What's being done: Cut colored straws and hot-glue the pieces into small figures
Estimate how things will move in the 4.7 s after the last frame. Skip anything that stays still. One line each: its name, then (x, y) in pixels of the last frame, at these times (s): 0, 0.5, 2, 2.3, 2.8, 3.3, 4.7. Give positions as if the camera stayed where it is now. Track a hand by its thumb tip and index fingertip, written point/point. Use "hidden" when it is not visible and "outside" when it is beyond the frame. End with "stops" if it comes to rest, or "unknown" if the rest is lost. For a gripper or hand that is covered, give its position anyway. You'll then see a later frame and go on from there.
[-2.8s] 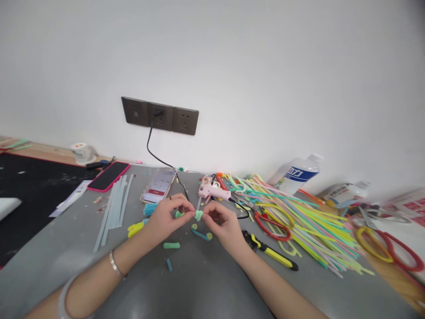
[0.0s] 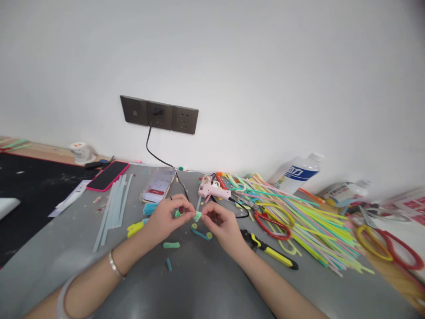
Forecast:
green pipe-cleaner figure: (198, 215) (198, 215) (200, 212) (199, 213) (199, 214) (197, 212) (191, 200)
pink hot glue gun: (213, 189) (213, 189) (213, 189) (213, 189) (213, 189) (213, 189) (244, 196)
left hand: (194, 212)/(194, 217) (195, 212)/(194, 217) (194, 212)/(195, 215) (193, 212)/(194, 216) (192, 213)/(193, 218) (190, 212)/(191, 217) (191, 202)/(184, 205)
right hand: (200, 215)/(202, 218) (201, 216)/(202, 219) (203, 211)/(205, 215) (201, 213)/(204, 216) (201, 213)/(203, 216) (216, 200)/(210, 206) (245, 207)/(245, 222)

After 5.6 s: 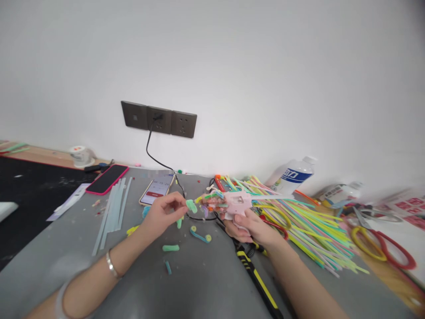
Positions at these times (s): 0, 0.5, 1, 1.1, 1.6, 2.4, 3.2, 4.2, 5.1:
green pipe-cleaner figure: (191, 206) (190, 204) (189, 202) (189, 202) (187, 199) (182, 192) (184, 195) stops
pink hot glue gun: (234, 204) (235, 205) (235, 204) (235, 205) (233, 206) (210, 189) (211, 193) stops
short green pipe-cleaner piece: (171, 248) (171, 248) (171, 248) (171, 248) (171, 248) (171, 248) (171, 248) (171, 248) (202, 227)
left hand: (190, 207)/(185, 211) (189, 205)/(185, 208) (189, 204)/(183, 207) (188, 203)/(183, 206) (187, 202)/(182, 205) (182, 196)/(177, 199) (182, 199)/(179, 201) stops
right hand: (234, 217)/(232, 227) (233, 219)/(235, 230) (233, 218)/(233, 229) (233, 219)/(236, 230) (231, 220)/(231, 227) (218, 199)/(212, 187) (173, 258)/(164, 251) (195, 247)/(188, 242) (205, 232)/(199, 230)

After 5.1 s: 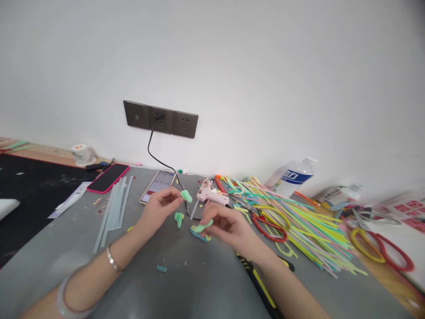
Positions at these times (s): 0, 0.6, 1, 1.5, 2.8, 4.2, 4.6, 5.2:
green pipe-cleaner figure: (186, 196) (189, 200) (191, 202) stops
short green pipe-cleaner piece: (203, 226) (206, 214) (210, 207) (210, 207) (207, 208) (210, 211) (209, 222) (174, 268)
left hand: (185, 200)/(180, 202) (188, 202)/(183, 206) (190, 204)/(185, 208) stops
right hand: (205, 231)/(200, 229) (211, 212)/(210, 213) (212, 210)/(216, 214) (209, 215)/(205, 197) (213, 212)/(216, 213) (209, 213)/(207, 209) (215, 210)/(213, 214) (185, 272)/(176, 263)

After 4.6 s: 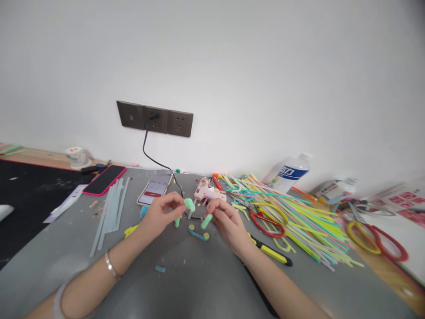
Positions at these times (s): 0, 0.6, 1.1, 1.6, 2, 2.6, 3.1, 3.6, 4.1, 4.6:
green pipe-cleaner figure: (189, 205) (189, 204) (189, 203) (193, 209) (194, 212) (194, 213) (194, 214) (195, 214) stops
short green pipe-cleaner piece: (207, 221) (172, 268) (184, 250) (203, 213) (202, 214) (201, 215) (200, 216) (200, 217) stops
left hand: (188, 206)/(183, 211) (189, 205)/(183, 209) (188, 205)/(183, 209) (187, 210)/(186, 215) (188, 213)/(188, 217) (189, 214)/(189, 218) (189, 216)/(190, 219) (189, 216)/(190, 219) (189, 217)/(190, 219) (188, 218)/(187, 221)
right hand: (211, 209)/(210, 213) (183, 271)/(175, 263) (190, 249)/(188, 252) (204, 212)/(205, 214) (202, 213)/(203, 215) (200, 214)/(204, 216) (199, 215)/(203, 218) stops

